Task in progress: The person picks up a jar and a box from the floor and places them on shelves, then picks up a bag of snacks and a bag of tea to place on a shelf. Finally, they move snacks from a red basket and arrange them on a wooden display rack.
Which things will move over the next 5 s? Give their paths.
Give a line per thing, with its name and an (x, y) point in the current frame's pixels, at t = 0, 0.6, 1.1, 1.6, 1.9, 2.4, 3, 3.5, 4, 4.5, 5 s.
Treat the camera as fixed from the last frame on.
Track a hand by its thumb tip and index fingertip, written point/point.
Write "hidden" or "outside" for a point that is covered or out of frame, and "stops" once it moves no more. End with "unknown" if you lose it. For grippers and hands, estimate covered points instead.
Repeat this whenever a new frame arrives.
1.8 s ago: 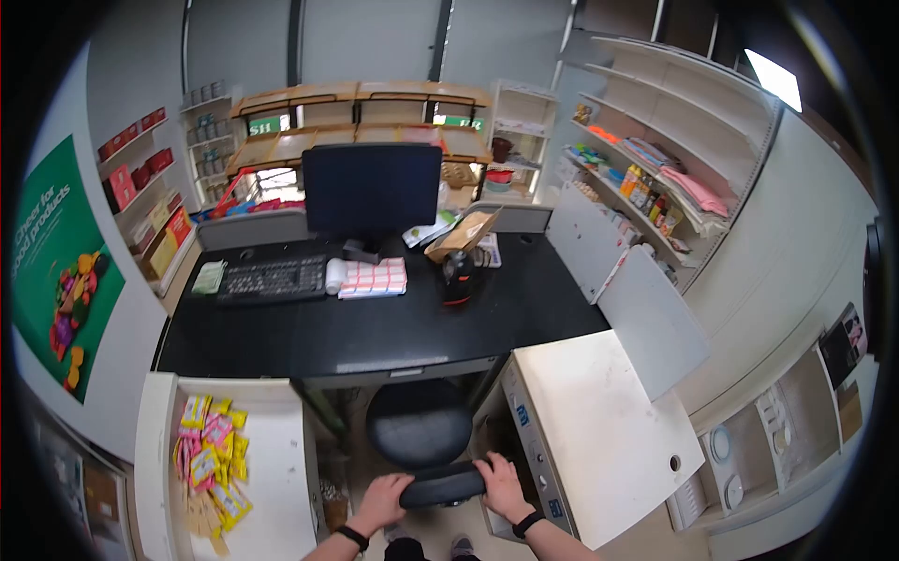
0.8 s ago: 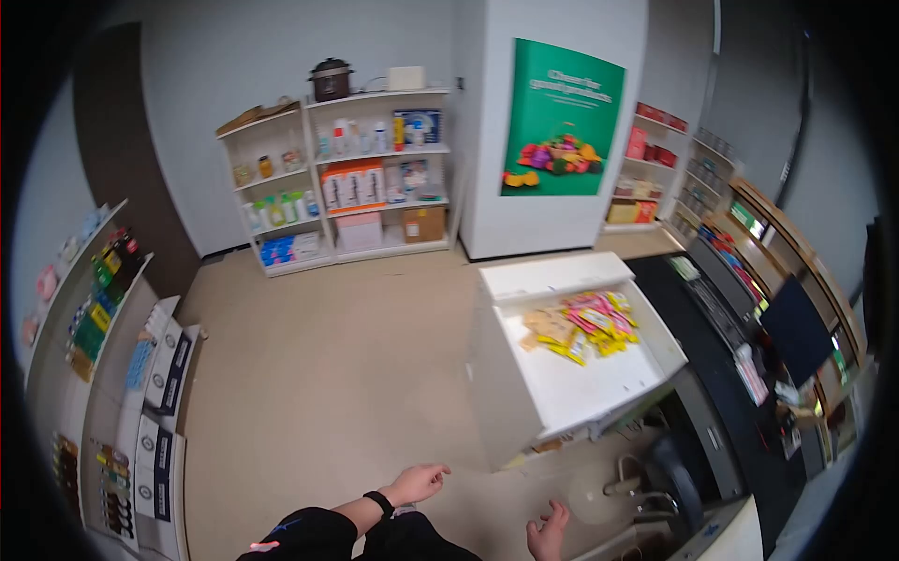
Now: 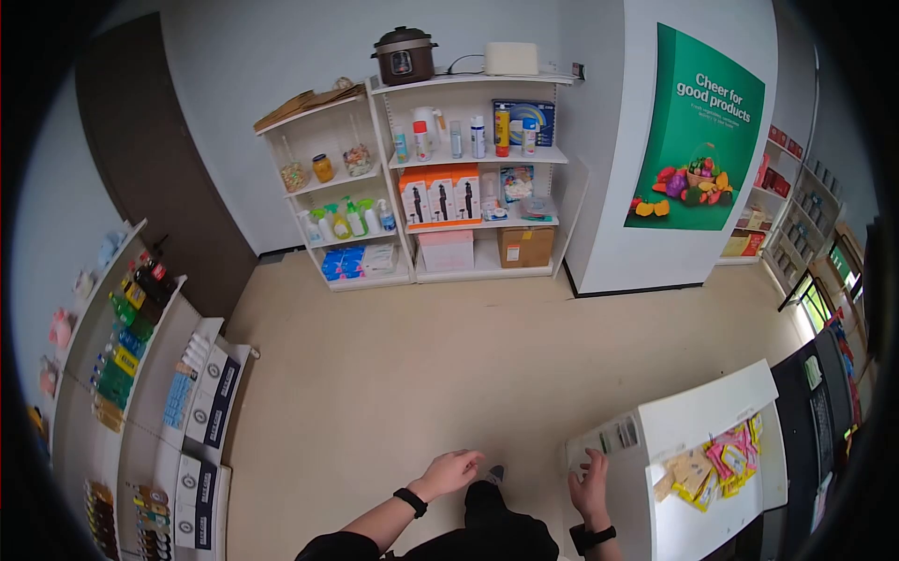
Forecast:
left hand: (475, 469)/(482, 457) (576, 285)/(583, 279) (699, 272)/(707, 272) (736, 257)/(736, 258) (775, 254)/(777, 255) (813, 268)/(815, 268) (837, 287)/(838, 290) (860, 359)/(861, 366) unknown
right hand: (571, 478)/(587, 452) (643, 298)/(654, 285) (724, 321)/(737, 323) (780, 291)/(787, 292) (809, 280)/(815, 281) (845, 306)/(849, 306) (851, 328)/(854, 334) (853, 367)/(856, 378) unknown

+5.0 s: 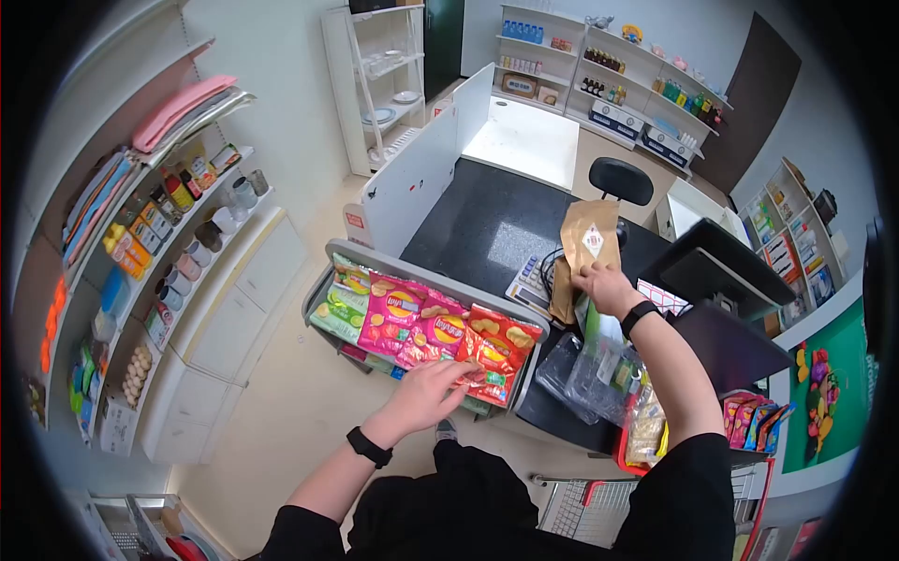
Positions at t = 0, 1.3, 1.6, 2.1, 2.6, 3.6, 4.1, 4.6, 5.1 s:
green and white matcha pouches: (596, 320) hidden (595, 253) (186, 274) (143, 353) (85, 307) (80, 328) (90, 303) (88, 312)
left hand: (464, 389)/(471, 368) (400, 316)/(408, 308) (374, 302)/(380, 283) (210, 306)/(194, 259) (152, 357)/(152, 354) (85, 315)/(89, 320) (75, 332)/(81, 335) (82, 333)/(84, 332) (82, 326)/(86, 322)
right hand: (595, 292)/(579, 284) (621, 287)/(626, 292) (603, 212)/(599, 204) (200, 251)/(193, 250) (145, 322)/(140, 302) (88, 305)/(91, 308) (82, 323)/(88, 320) (89, 287)/(91, 291) (89, 303)/(93, 306)

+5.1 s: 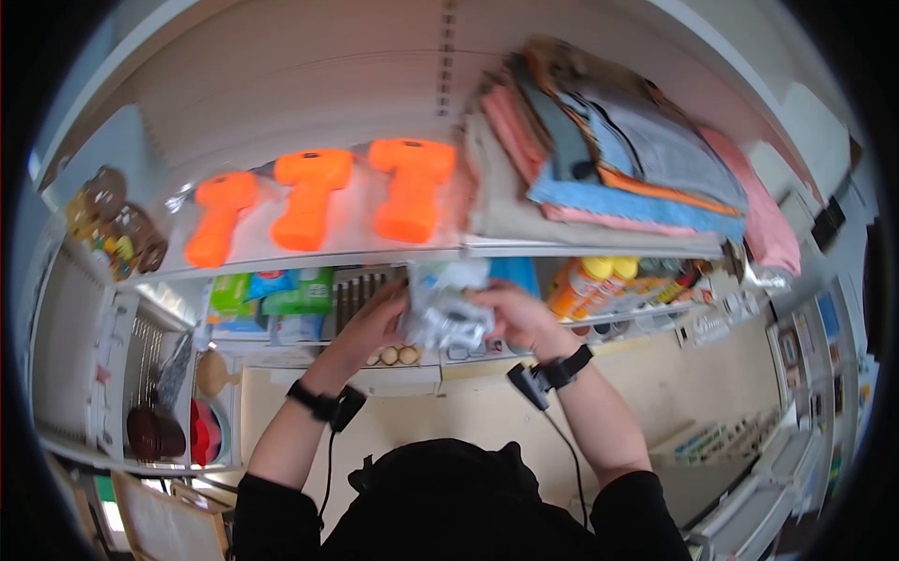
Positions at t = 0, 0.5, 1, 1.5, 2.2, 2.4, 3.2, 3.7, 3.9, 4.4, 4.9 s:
green and white matcha pouches: (448, 304) (451, 417) (512, 496) outside hidden hidden hidden hidden hidden hidden hidden
left hand: (405, 305)/(408, 285) (447, 427)/(447, 403) (516, 490)/(519, 479) outside unknown
right hand: (468, 291)/(460, 291) (459, 430)/(457, 388) (506, 509)/(510, 493) outside unknown

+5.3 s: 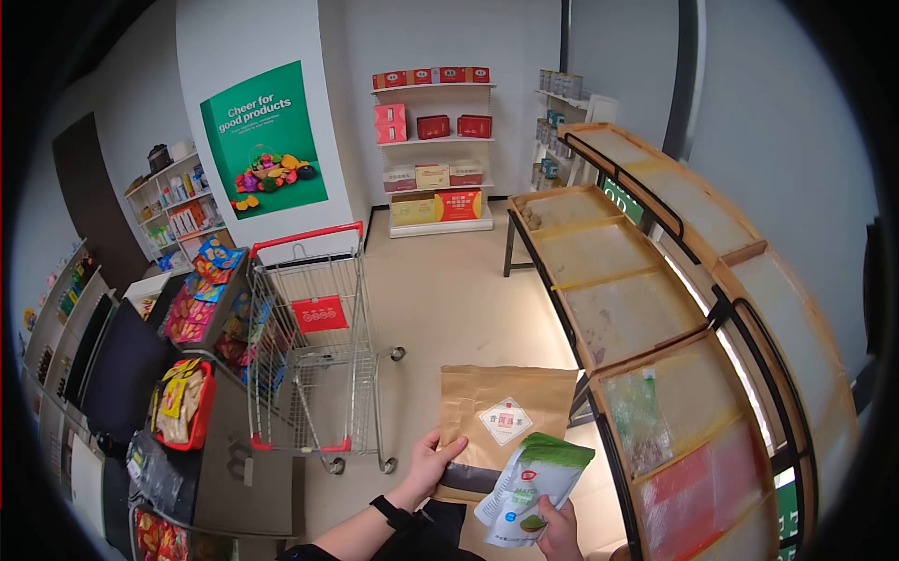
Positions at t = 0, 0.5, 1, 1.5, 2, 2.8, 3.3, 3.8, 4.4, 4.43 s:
green and white matcha pouches: (534, 488) (526, 310) (499, 203) (423, 159) (347, 163) (235, 185) (196, 201) (174, 210) (176, 200) (176, 200)
brown paper tea bag: (500, 428) (488, 273) (462, 194) (399, 142) (328, 162) (223, 190) (184, 200) (164, 209) (180, 189) (179, 189)
left hand: (464, 437)/(464, 428) (472, 297)/(464, 290) (454, 206)/(443, 208) (399, 152)/(389, 154) (329, 165)/(325, 172) (225, 195)/(222, 200) (192, 203)/(187, 209) (170, 214)/(169, 216) (174, 200)/(174, 201) (173, 200)/(173, 201)
right hand: (544, 494)/(536, 486) (534, 311)/(528, 311) (505, 202)/(501, 205) (428, 156)/(423, 160) (351, 159)/(349, 163) (237, 182)/(235, 186) (197, 199)/(196, 202) (174, 206)/(174, 209) (183, 194)/(187, 192) (186, 191)/(190, 188)

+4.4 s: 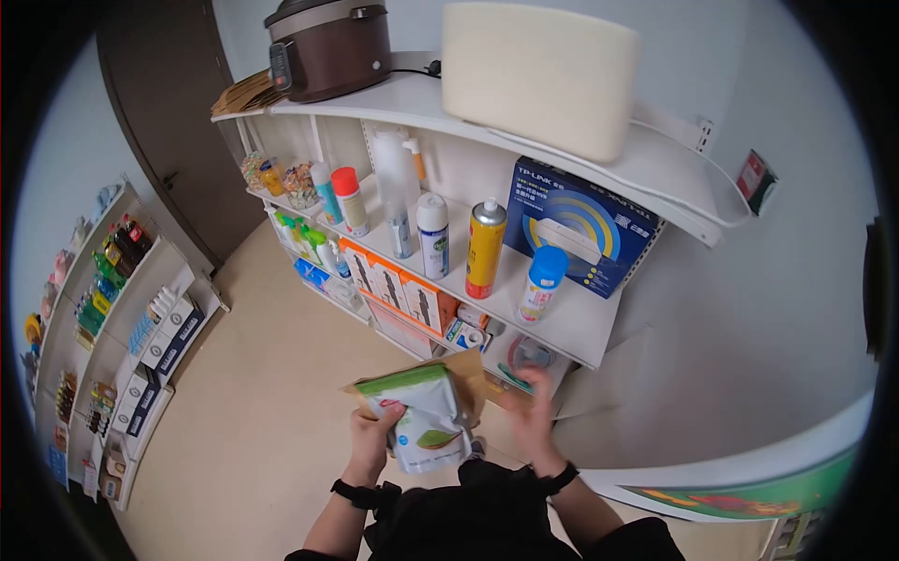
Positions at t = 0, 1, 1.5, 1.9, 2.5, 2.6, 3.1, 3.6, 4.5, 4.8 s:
green and white matcha pouches: (421, 418) (427, 345) (569, 364) (653, 347) (626, 344) (626, 346) (627, 355) (618, 370) outside hidden
brown paper tea bag: (464, 381) (467, 308) (596, 328) (607, 295) (595, 288) (598, 291) (604, 289) (604, 291) hidden hidden
left hand: (402, 410)/(402, 405) (419, 332)/(419, 325) (562, 341)/(561, 331) (571, 269)/(578, 286) (555, 359)/(542, 323) (554, 355)/(542, 319) (548, 349)/(537, 313) (555, 369)/(551, 331) outside unknown
right hand: (503, 396)/(525, 374) (500, 335)/(529, 320) (562, 371)/(587, 359) (644, 354)/(645, 345) (630, 345)/(629, 336) (629, 349)/(629, 340) (628, 360)/(630, 350) (621, 374)/(623, 362) outside unknown

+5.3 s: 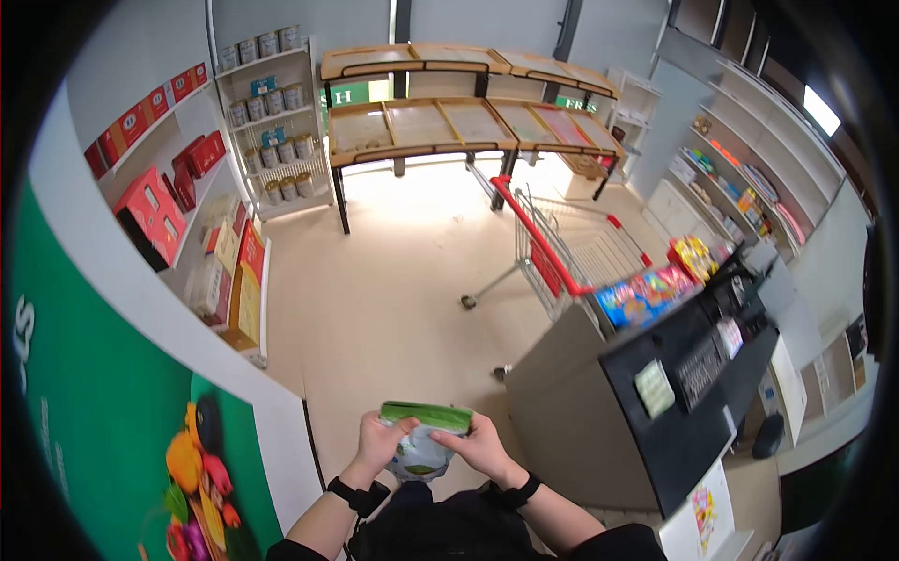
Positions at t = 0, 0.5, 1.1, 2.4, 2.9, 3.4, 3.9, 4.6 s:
green and white matcha pouches: (423, 438) (444, 202) (483, 113) (663, 156) (700, 175) (744, 213) (780, 252) hidden
left hand: (417, 418)/(415, 418) (441, 214)/(442, 209) (481, 113)/(481, 114) (658, 153)/(659, 156) (698, 173)/(699, 176) (743, 208)/(743, 213) (767, 248)/(768, 248) (770, 254)/(769, 252)
right hand: (437, 434)/(436, 421) (455, 185)/(454, 182) (483, 113)/(487, 115) (658, 152)/(661, 156) (699, 174)/(700, 177) (739, 210)/(741, 217) (779, 250)/(781, 257) (780, 261)/(777, 263)

